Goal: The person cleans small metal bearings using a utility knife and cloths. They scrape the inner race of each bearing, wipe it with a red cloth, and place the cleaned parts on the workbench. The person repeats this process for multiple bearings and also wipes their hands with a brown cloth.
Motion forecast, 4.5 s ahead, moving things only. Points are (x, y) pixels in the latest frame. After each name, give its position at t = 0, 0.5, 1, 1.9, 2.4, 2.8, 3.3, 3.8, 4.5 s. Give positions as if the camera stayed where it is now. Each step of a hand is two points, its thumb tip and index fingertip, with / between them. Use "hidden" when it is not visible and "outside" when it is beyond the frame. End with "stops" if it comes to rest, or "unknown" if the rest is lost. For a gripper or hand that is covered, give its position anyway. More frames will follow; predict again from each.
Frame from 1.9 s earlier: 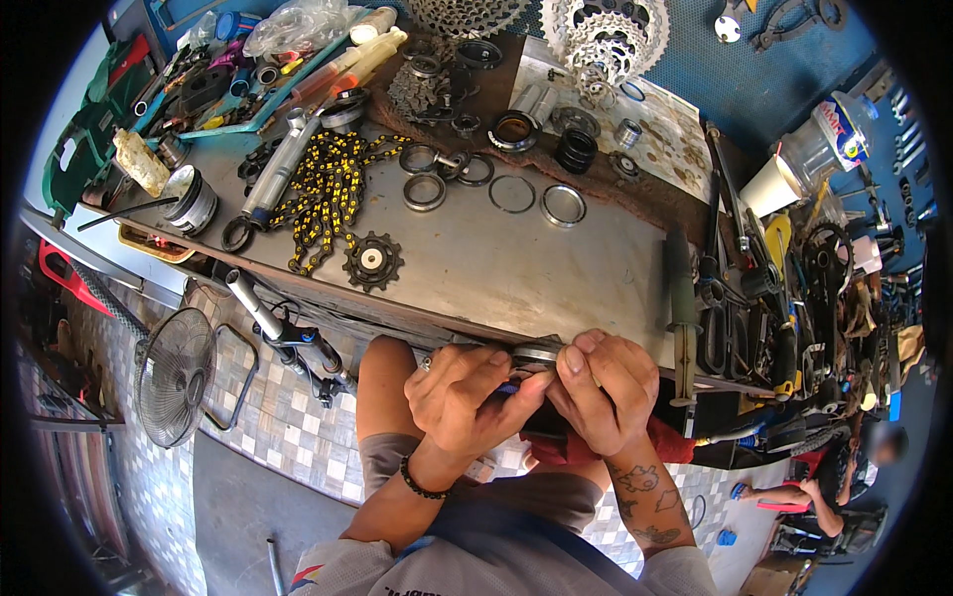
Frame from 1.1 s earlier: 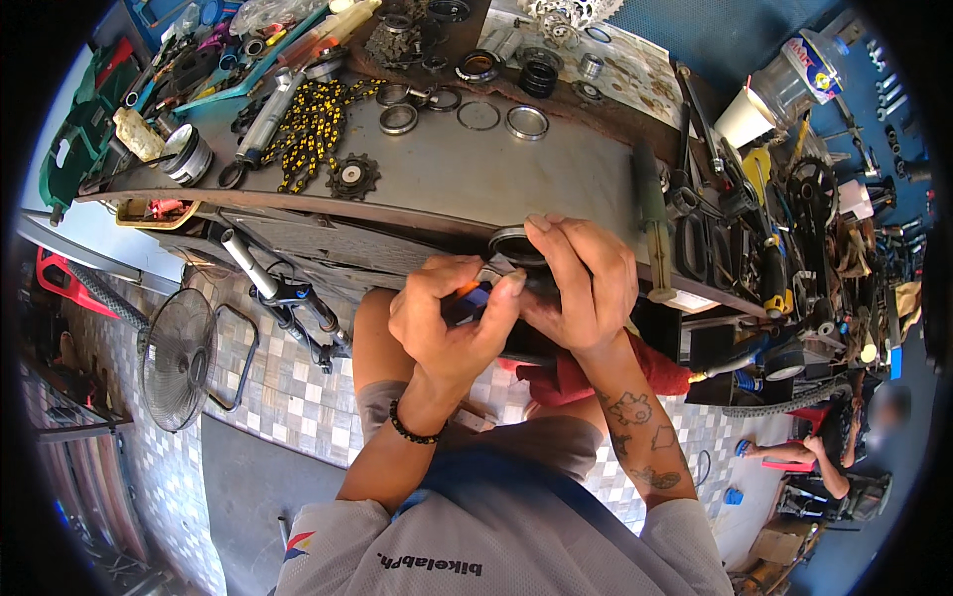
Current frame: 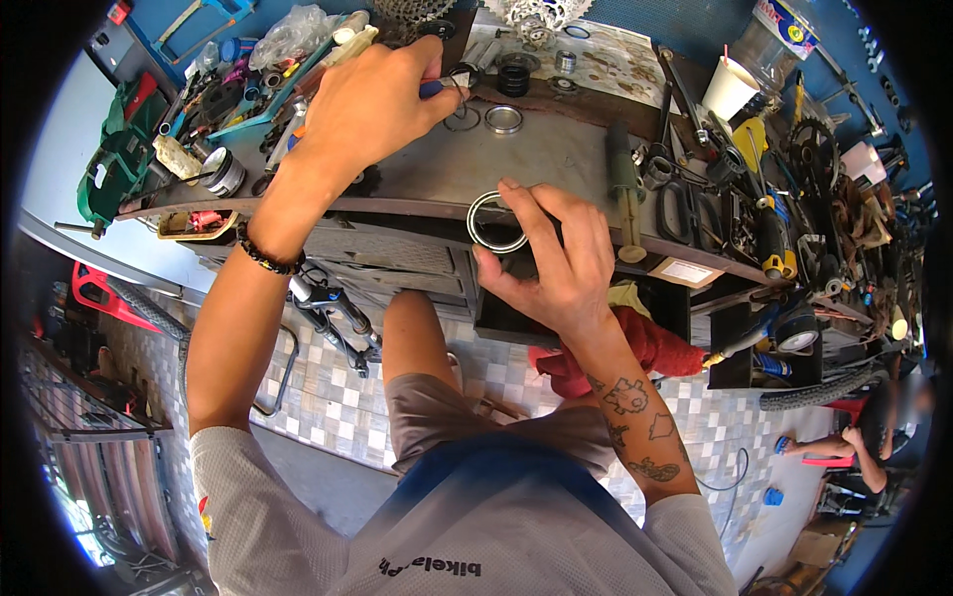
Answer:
orange and blue utility knife: (384, 104) (331, 148) (300, 131) (360, 139) stops
large silver bearing: (499, 222) (499, 222) (513, 177) (528, 179) stops
thin black seal ring: (454, 101) (425, 155) stops
thin silver retaining ring: (462, 119) (462, 119) (462, 119) (462, 119) (462, 119) (462, 119) (462, 119) (479, 118) (364, 296)
brown cloth: (850, 213) (850, 213) (850, 213) (850, 213) (858, 203) (723, 269) (245, 409) (331, 372) (400, 331)
left hand: (450, 95)/(416, 80) (389, 170)/(375, 137) (343, 100)/(322, 85) (282, 90)/(277, 70) (293, 112)/(299, 92) unknown
right hand: (491, 243)/(509, 189) (492, 244)/(512, 190) (502, 201)/(534, 155) (879, 254)/(879, 253) (894, 203)/(902, 199) unknown

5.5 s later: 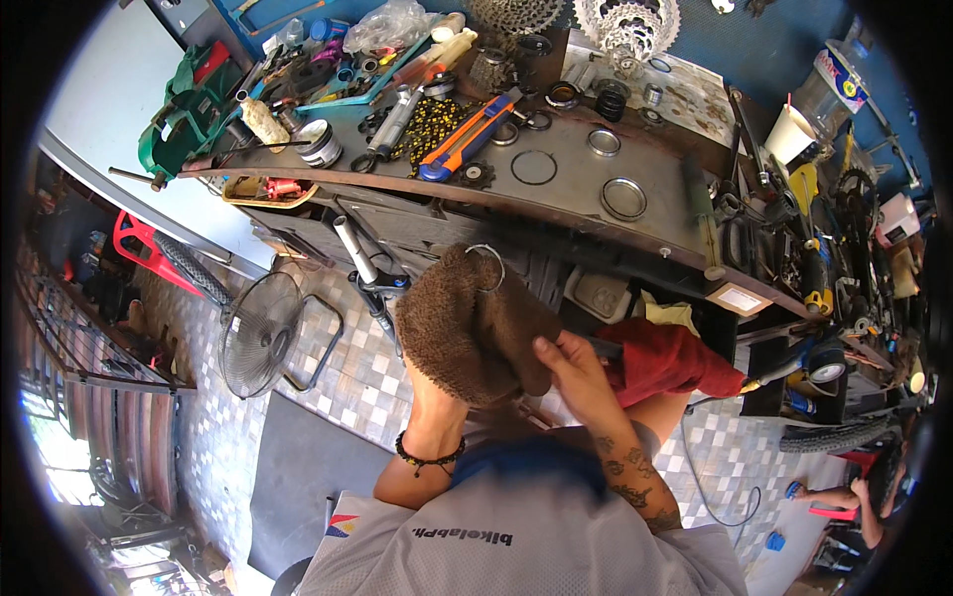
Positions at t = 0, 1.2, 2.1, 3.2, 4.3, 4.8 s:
thin silver retaining ring: (484, 267) (452, 261) (505, 295) (535, 264) hidden hidden
brown cloth: (469, 328) (466, 325) (483, 332) (510, 320) (515, 307) (532, 311)
left hand: (468, 320)/(449, 283) (483, 315)/(458, 285) (478, 351)/(457, 298) (529, 351)/(520, 304) (535, 329)/(529, 293) (546, 320)/(543, 289)
right hand: (530, 344)/(515, 339) (541, 407)/(520, 419) (523, 326)/(518, 291) (559, 309)/(561, 288) (569, 304)/(569, 283) (570, 303)/(573, 277)

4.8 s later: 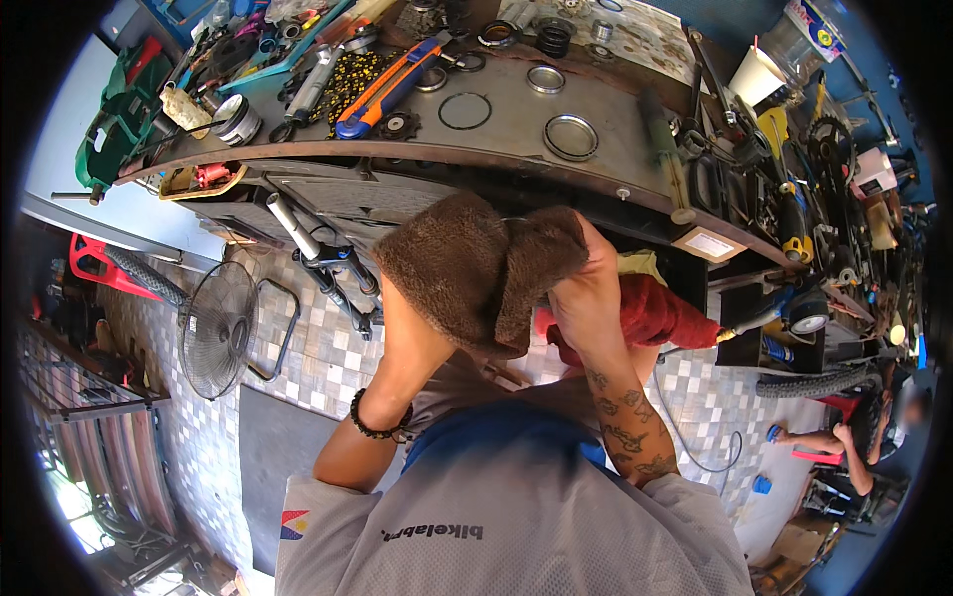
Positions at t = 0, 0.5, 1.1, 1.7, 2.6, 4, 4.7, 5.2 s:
thin silver retaining ring: hidden (509, 231) (473, 223) (437, 216) (607, 103) stops
brown cloth: (476, 271) (481, 274) (479, 277) (433, 246) (387, 271) (868, 193) hidden hidden
left hand: (493, 280)/(485, 245) (492, 277)/(492, 240) (485, 295)/(485, 250) (414, 255)/(420, 231) (314, 281)/(334, 236) (415, 81)/(395, 47) (387, 88)/(373, 71) (393, 90)/(380, 80)
right hand: (519, 259)/(519, 229) (525, 263)/(521, 232) (546, 270)/(529, 247) (556, 228)/(556, 199) (625, 90)/(642, 94) unknown

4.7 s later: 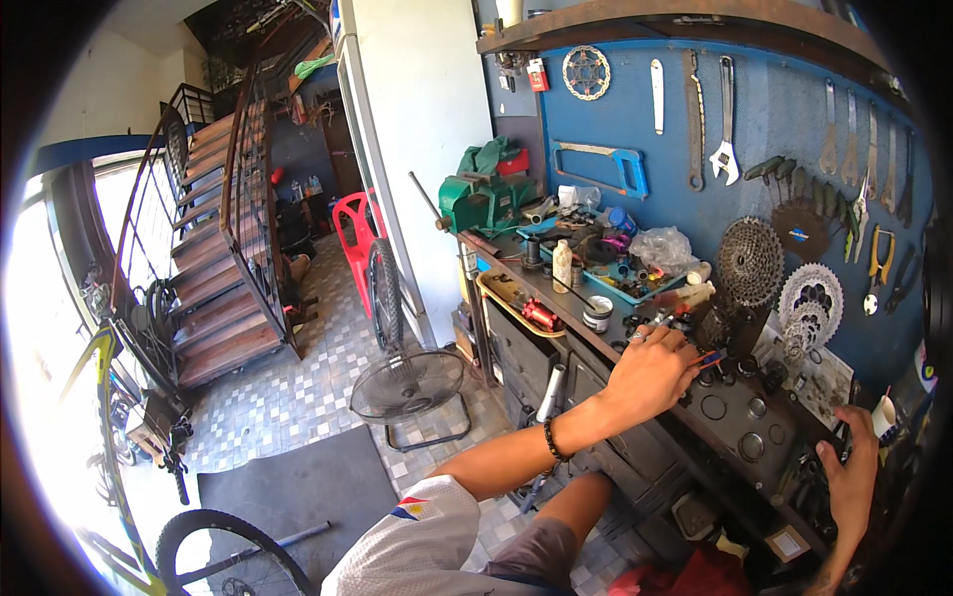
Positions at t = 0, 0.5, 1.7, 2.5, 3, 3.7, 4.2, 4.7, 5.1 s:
dark workbench drawer with small parts: (603, 410) (603, 410) (603, 410) (603, 410) (603, 410) (619, 429) (611, 437) (625, 437) (619, 437)
left hand: (691, 371)/(689, 356) (693, 374)/(689, 364) (636, 473)/(637, 470) (633, 440)/(632, 442) (617, 450)/(624, 451) (600, 416)/(607, 430) (578, 442)/(572, 444) (596, 476)/(607, 462) (593, 472)/(606, 457)
right hand: (829, 456)/(843, 415) (827, 461)/(841, 424) (808, 461)/(819, 431) outside/(691, 594) (715, 479)/(719, 456) unknown

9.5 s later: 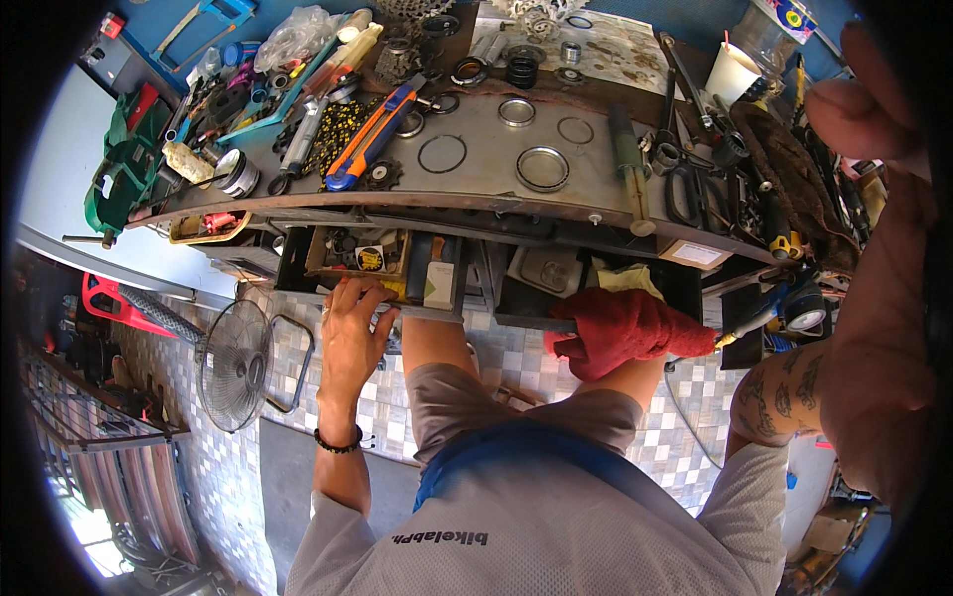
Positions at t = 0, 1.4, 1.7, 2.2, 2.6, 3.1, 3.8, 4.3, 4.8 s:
red cloth: (625, 329) (625, 329) (625, 329) (625, 329) (625, 329) (625, 329) (605, 328) (607, 311) (625, 308)
dark workbench drawer with small parts: (372, 270) (373, 274) (373, 270) (373, 269) (372, 269) (376, 264) (393, 264) (393, 264) hidden
left hand: (392, 314)/(389, 297) (393, 320)/(389, 303) (391, 315)/(388, 297) (391, 315)/(388, 296) (392, 315)/(389, 297) (390, 287)/(361, 261) (410, 303)/(402, 308) (406, 295)/(403, 296) (369, 281)/(372, 278)

